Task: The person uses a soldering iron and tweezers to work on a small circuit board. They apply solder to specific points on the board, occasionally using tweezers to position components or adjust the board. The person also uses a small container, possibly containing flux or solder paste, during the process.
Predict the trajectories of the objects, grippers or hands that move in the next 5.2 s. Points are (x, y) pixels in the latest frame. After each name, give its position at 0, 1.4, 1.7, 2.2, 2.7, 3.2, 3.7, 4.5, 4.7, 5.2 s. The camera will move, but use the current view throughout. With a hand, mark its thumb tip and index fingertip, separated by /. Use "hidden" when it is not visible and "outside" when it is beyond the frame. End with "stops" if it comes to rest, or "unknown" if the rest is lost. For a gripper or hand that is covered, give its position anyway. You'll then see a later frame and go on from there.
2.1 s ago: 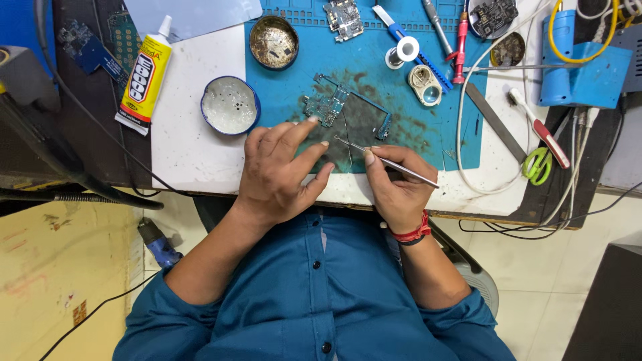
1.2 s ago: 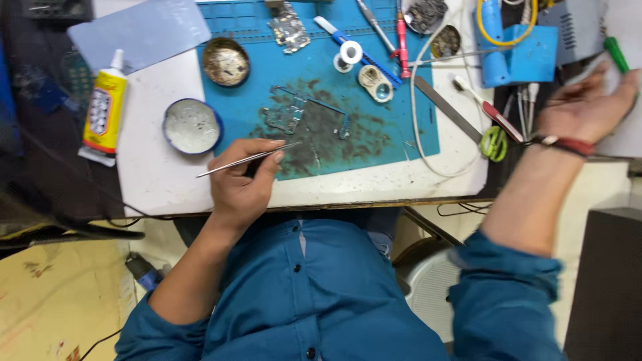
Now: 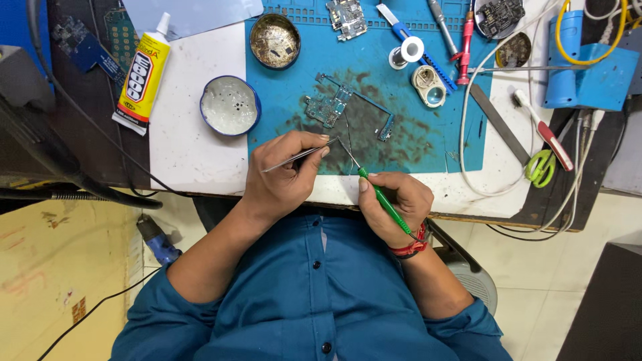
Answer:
metal tweezers: (298, 156) (295, 152) (291, 149) (292, 153) (279, 148) stops
left hand: (325, 149)/(321, 142) (323, 147)/(320, 137) (321, 147)/(319, 136) (320, 148)/(318, 135) (309, 150)/(310, 139) stops

